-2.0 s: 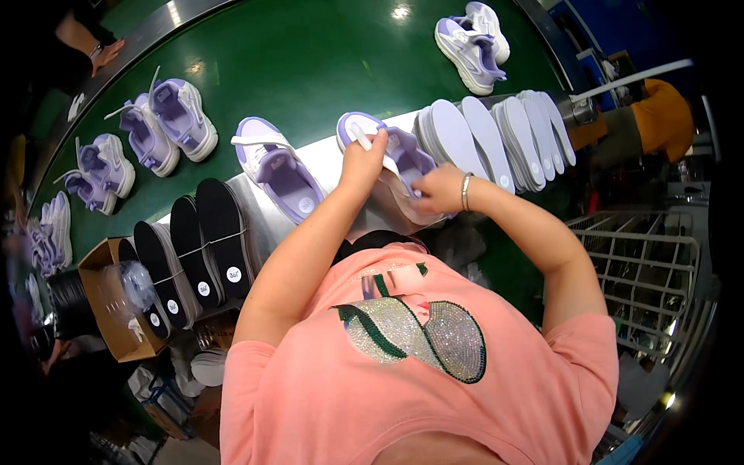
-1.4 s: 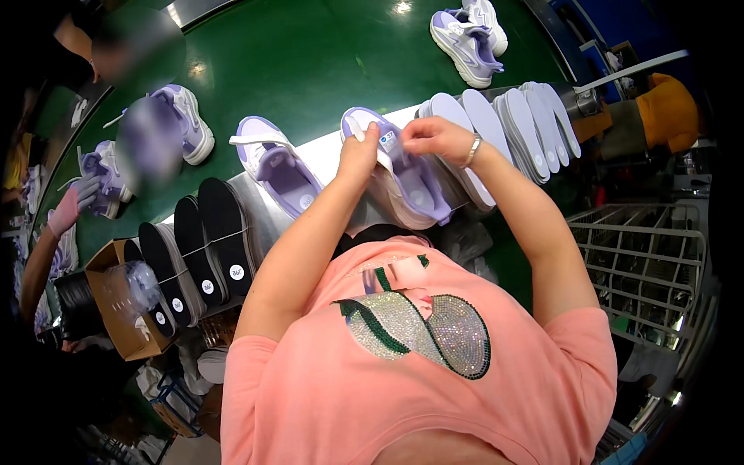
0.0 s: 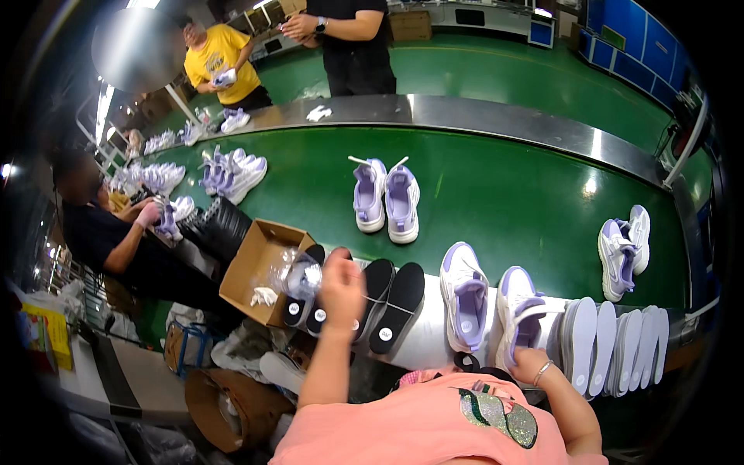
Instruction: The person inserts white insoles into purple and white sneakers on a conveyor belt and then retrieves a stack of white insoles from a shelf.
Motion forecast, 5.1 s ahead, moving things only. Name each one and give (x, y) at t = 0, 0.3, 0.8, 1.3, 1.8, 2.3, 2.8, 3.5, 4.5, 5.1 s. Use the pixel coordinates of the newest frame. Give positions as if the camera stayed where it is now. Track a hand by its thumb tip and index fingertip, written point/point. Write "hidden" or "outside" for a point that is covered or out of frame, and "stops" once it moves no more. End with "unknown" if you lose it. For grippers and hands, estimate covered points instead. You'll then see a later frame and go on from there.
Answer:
purple and white sneaker: (464, 296) (461, 280) (446, 185) (424, 190) stops
purple and white sneaker: (518, 316) (500, 296) (479, 211) (464, 204) stops
purple and white sneaker: (616, 259) (616, 259) (616, 259) (616, 259) (616, 259) (578, 238) (554, 227) (489, 297) (486, 305) (488, 304)
purple and white sneaker: (638, 237) (638, 237) (638, 237) (638, 237) (624, 227) (603, 244) (586, 226) (530, 299) stops
white insole: hidden hidden hidden hidden hidden hidden (564, 332) (564, 332) (502, 330) (497, 318)
left hand: (357, 269)/(348, 258) (492, 321)/(483, 283) (458, 207)/(448, 179) (473, 316)/(476, 299) (479, 314)/(482, 297) (485, 312)/(487, 295) (509, 290)/(501, 271) (494, 310)/(498, 293) (499, 279)/(493, 280) (497, 278)/(490, 278)
right hand: (511, 368)/(516, 360) (478, 353)/(483, 344) (595, 270)/(601, 258) (605, 260)/(604, 255) (620, 269)/(620, 261) (600, 263)/(601, 262) (589, 237)/(594, 241) (551, 331)/(557, 328) (497, 343)/(502, 341) (498, 341)/(499, 339)

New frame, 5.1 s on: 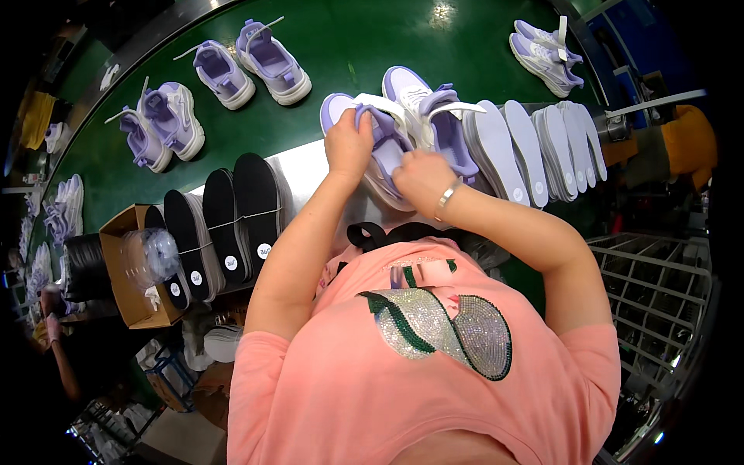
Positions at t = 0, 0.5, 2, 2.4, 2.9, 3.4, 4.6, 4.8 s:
purple and white sneaker: (370, 151) (376, 151) (359, 132) stops
purple and white sneaker: (428, 122) (428, 122) (460, 136) (452, 137) (451, 141) (446, 140) stops
white insole: (392, 163) hidden (370, 158) stops
white insole: hidden (528, 146) (528, 146) (531, 143) (486, 171) (474, 153) hidden hidden
left hand: (367, 115)/(359, 119) (372, 115)/(365, 120) (453, 136)/(451, 94) (441, 112)/(428, 99) (451, 129)/(441, 116) stops
right hand: (408, 186)/(408, 181) (401, 183)/(399, 179) (493, 170)/(493, 158) (533, 156)/(545, 149) (480, 173)/(485, 176) (492, 182)/(497, 176) (480, 191)/(481, 185) (476, 194)/(478, 189)

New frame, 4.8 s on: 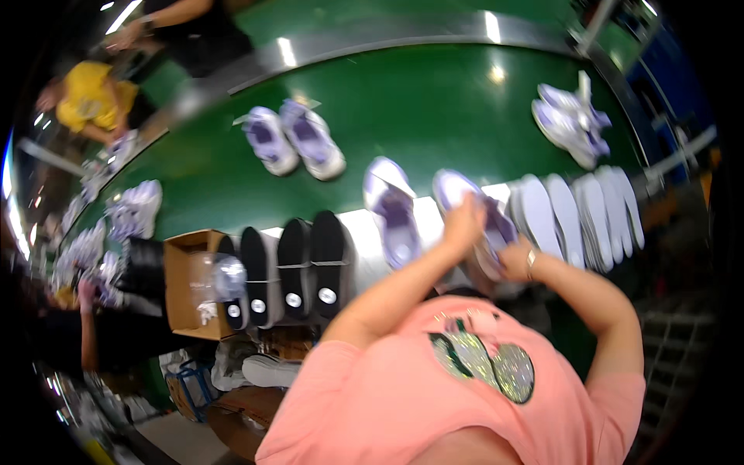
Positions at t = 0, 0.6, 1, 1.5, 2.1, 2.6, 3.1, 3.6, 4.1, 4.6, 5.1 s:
purple and white sneaker: (393, 212) (393, 212) (396, 207) (369, 151) (326, 135) stops
purple and white sneaker: (474, 223) (478, 225) (443, 215) (424, 170) (367, 127) stops
purple and white sneaker: (568, 133) (568, 133) (568, 133) (568, 133) (568, 133) (550, 123) (447, 151) (442, 226) (442, 228) (444, 226) (448, 223)
purple and white sneaker: (573, 107) (573, 107) (573, 107) (573, 107) (573, 107) (562, 100) (473, 131) (488, 201) stops
white insole: hidden hidden hidden hidden (541, 222) (541, 222) (541, 222) (541, 222) (547, 216) (481, 244) (468, 238)
left hand: (480, 208)/(470, 197) (475, 201)/(460, 180) (439, 242)/(408, 237) (394, 174)/(378, 176) (426, 230)/(424, 216) (426, 231)/(424, 217) (460, 190)/(422, 158) (450, 223)/(444, 194) (436, 186)/(433, 194) (449, 203)/(437, 189) (447, 220)/(430, 185)
right hand: (504, 272)/(507, 267) (500, 275)/(496, 268) (450, 278)/(451, 267) (482, 226)/(479, 207) (594, 146)/(596, 136) (573, 133)/(578, 128) (481, 173)/(490, 170) (496, 231)/(502, 226) (541, 229)/(554, 219) (476, 256)/(476, 252) (483, 263)/(485, 256)

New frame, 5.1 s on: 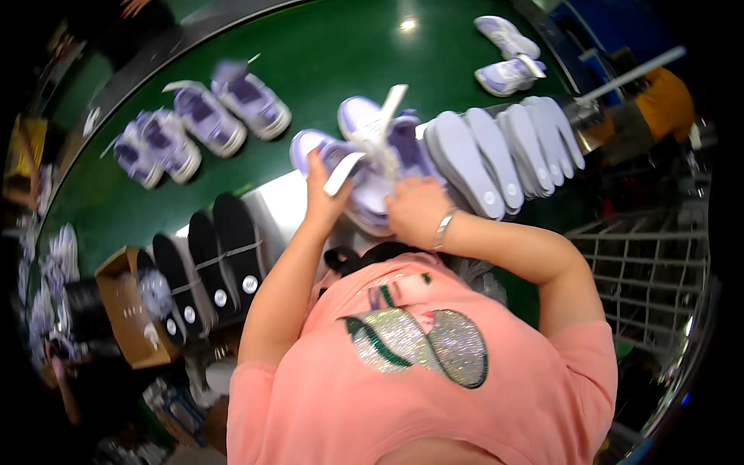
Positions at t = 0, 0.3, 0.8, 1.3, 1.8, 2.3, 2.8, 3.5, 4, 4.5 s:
purple and white sneaker: (346, 180) (345, 179) (348, 179) (350, 180) (349, 188) (313, 187) (321, 175) stops
purple and white sneaker: (389, 145) (389, 145) (389, 145) (389, 145) (389, 145) (389, 145) (396, 156) (399, 170) stops
white insole: (374, 192) hidden hidden hidden (366, 213) (326, 203) hidden hidden hidden hidden
white insole: hidden hidden hidden hidden (496, 151) (496, 151) (500, 145) (461, 194) (423, 177) hidden
left hand: (349, 177)/(324, 144) (346, 178)/(322, 143) (359, 176)/(329, 145) (355, 177)/(331, 143) (340, 190)/(319, 162) (279, 177)/(271, 147) (412, 132)/(397, 117) (390, 134)/(376, 131) (398, 141)/(385, 135) (405, 140)/(394, 137)
right hand: (398, 216)/(399, 208) (364, 207)/(362, 203) (367, 209)/(361, 196) (394, 229)/(388, 213) (404, 182)/(393, 167) (437, 187)/(439, 165) (502, 163)/(515, 154) (453, 198)/(446, 200) (439, 198)/(440, 182) (427, 190)/(428, 190)

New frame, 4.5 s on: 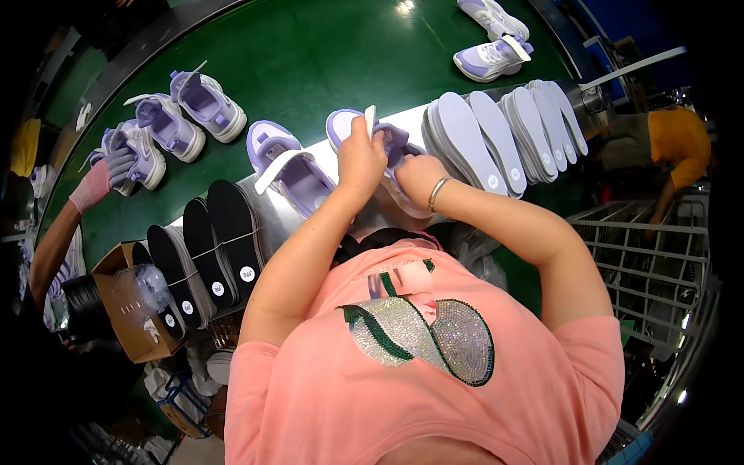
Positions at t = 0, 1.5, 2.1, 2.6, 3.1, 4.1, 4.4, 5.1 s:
left hand: (380, 131)/(368, 128) (365, 147)/(356, 137) (385, 136)/(373, 127) (385, 136)/(372, 126) (377, 134)/(364, 126) (384, 131)/(372, 126) (381, 126)/(377, 130) (347, 176)/(311, 141)
right hand: (407, 183)/(409, 181) (433, 180)/(425, 165) (413, 189)/(413, 187) (410, 185)/(413, 181) (417, 166)/(407, 165) (412, 188)/(412, 186) (414, 194)/(417, 192) (393, 213)/(391, 202)

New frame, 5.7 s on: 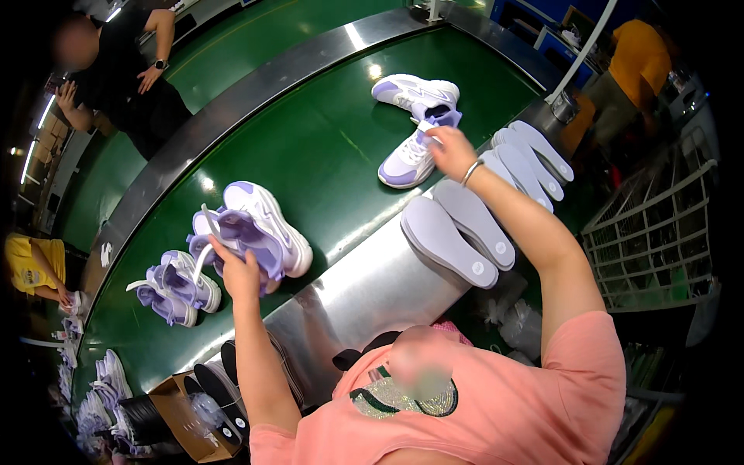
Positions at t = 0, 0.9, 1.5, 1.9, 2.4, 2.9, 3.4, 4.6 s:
purple and white sneaker: (269, 230) (251, 230) stops
purple and white sneaker: (416, 151) (354, 163) (354, 163) (355, 165) (316, 219) (345, 266) (350, 268) (358, 275)
purple and white sneaker: (415, 94) (415, 94) (381, 104) (357, 137) (322, 193) (369, 274) stops
white insole: (450, 241) (450, 241) (450, 241) (450, 241) (450, 241) (450, 241) (452, 225) (379, 284)
left hand: (247, 255)/(212, 240) (348, 291)/(342, 281) (352, 291)/(347, 282) (355, 285)/(350, 276) (342, 254)/(302, 243) (351, 281)/(336, 267) (372, 281)/(370, 266) (350, 251)/(349, 254)
right hand: (429, 148)/(425, 137) (385, 126)/(388, 126) (425, 108)/(430, 116) (386, 157)/(388, 148) (357, 208)/(360, 199) (422, 253)/(426, 240) (451, 238)/(462, 225) (399, 295)/(398, 290)

